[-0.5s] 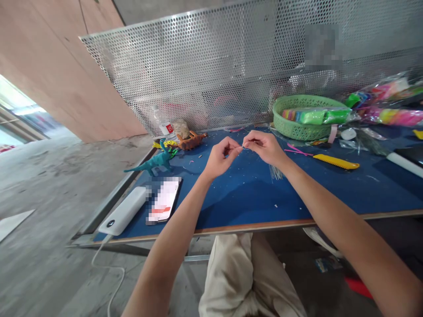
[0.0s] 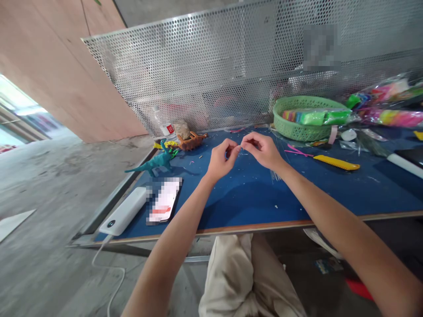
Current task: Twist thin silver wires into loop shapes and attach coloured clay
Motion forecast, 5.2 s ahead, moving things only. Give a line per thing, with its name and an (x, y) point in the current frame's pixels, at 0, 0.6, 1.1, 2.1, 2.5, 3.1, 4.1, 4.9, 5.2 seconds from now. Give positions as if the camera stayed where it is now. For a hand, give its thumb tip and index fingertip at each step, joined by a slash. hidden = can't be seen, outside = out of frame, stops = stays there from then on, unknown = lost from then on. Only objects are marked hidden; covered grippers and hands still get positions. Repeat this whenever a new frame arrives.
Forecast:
left hand: (241, 148)/(237, 152) (238, 144)/(240, 154) (234, 139)/(236, 148) (230, 138)/(237, 148) (234, 141)/(240, 147) (235, 141)/(238, 142) (237, 144)/(236, 155) (239, 146)/(238, 151) (237, 145)/(236, 151)
right hand: (242, 145)/(242, 148) (246, 138)/(246, 141) (240, 145)/(238, 143) (246, 137)/(245, 137) (243, 142)/(238, 137) (243, 142)/(240, 139) (240, 148)/(238, 151) (243, 144)/(243, 145) (243, 144)/(242, 146)

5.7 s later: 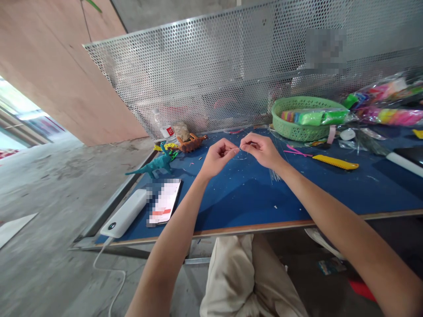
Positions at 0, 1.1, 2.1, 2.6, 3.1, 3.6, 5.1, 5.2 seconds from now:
thin silver wire: (240, 150) (240, 156) (239, 158) (239, 157) (242, 152) stops
left hand: (240, 151)/(235, 153) (240, 155)/(241, 160) (241, 158)/(242, 160) (242, 156)/(239, 156) (240, 156)/(241, 155) (236, 149)/(237, 148) (241, 152)/(239, 153) (240, 151)/(239, 154)

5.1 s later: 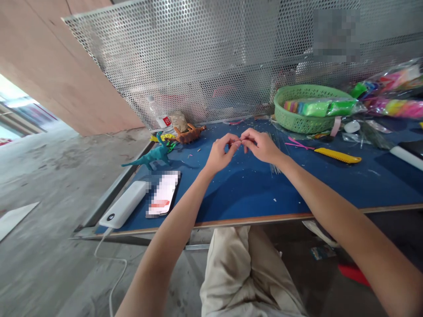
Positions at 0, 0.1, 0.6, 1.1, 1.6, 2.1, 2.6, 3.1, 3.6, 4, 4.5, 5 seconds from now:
thin silver wire: (241, 141) (240, 142) (241, 144) (247, 150) (242, 139) (250, 149) (252, 146) (251, 149) (252, 151) (253, 151) stops
left hand: (240, 143)/(239, 145) (239, 143)/(238, 146) (240, 145)/(239, 149) (246, 154)/(246, 156) (247, 155)/(247, 158) (247, 153)/(250, 153) (248, 151)/(249, 150) (250, 151)/(249, 146) (249, 151)/(251, 153) (253, 154)/(249, 157) (254, 159)/(251, 159) (250, 157)/(248, 158)
right hand: (242, 142)/(242, 144) (242, 142)/(242, 144) (241, 147)/(243, 147) (248, 155)/(249, 155) (251, 156)/(250, 157) (253, 152)/(251, 150) (255, 148)/(256, 147) (254, 151)/(253, 150) (256, 151)/(254, 152) (255, 153)/(253, 153) (258, 154)/(255, 156) (259, 152)/(255, 154)

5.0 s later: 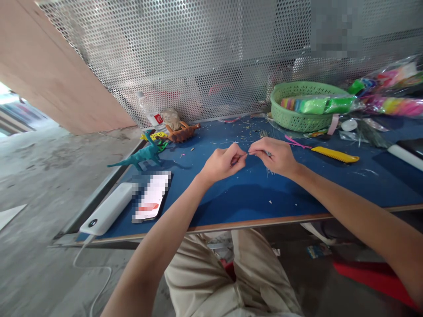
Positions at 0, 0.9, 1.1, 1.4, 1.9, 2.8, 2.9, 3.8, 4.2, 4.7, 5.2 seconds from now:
thin silver wire: (248, 154) (249, 153) (249, 154) (249, 159) (247, 160) (249, 157) (248, 158) (248, 164) (244, 153) stops
left hand: (244, 157)/(242, 158) (251, 155)/(247, 164) (249, 154)/(249, 165) (246, 166)/(249, 169) (247, 165)/(245, 162) (249, 158)/(247, 160) (250, 159)/(248, 162) (249, 167)/(247, 164) (246, 167)/(247, 169) stops
right hand: (254, 152)/(250, 154) (255, 152)/(250, 155) (256, 154)/(249, 157) (254, 157)/(249, 160) (252, 160)/(248, 163) (253, 157)/(250, 161) (253, 157)/(250, 160) (249, 168)/(250, 169) stops

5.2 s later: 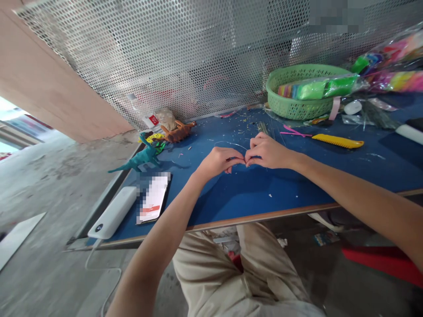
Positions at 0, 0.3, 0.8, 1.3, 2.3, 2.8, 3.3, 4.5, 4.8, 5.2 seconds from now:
thin silver wire: (239, 147) (242, 155) (242, 160) (242, 159) (243, 160) (243, 161) (244, 160) (238, 146) (237, 151) (235, 152)
left hand: (245, 163)/(245, 164) (241, 161)/(244, 161) (240, 163)/(243, 162) (240, 160)/(241, 162) (237, 161)/(242, 162) (237, 160)/(241, 162) (238, 160)/(241, 162) (194, 157)/(183, 147) (165, 183)/(149, 176) (169, 189)/(153, 185)
right hand: (245, 163)/(248, 164) (245, 161)/(248, 161) (244, 158)/(247, 159) (244, 158)/(248, 158) (243, 158)/(250, 157) (244, 157)/(250, 158) (244, 157)/(250, 158) (247, 151)/(248, 152) (245, 154)/(246, 155) (246, 157)/(246, 158)

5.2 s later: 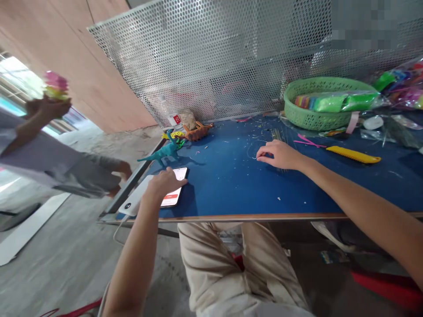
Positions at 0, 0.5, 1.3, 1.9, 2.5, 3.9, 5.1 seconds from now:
thin silver wire: (249, 154) (249, 152) (261, 141) (258, 165) (260, 164) (266, 167) (267, 166)
left hand: (186, 181)/(173, 175) (201, 163)/(188, 154) (258, 143)/(260, 142) (246, 127)/(248, 127) (259, 131)/(257, 132) (265, 136)/(266, 133) (268, 137)/(264, 136)
right hand: (258, 160)/(258, 160) (258, 159)/(258, 160) (265, 144)/(264, 145) (269, 132)/(267, 126) (267, 136)/(264, 136) (271, 132)/(269, 140) (270, 134)/(268, 135)

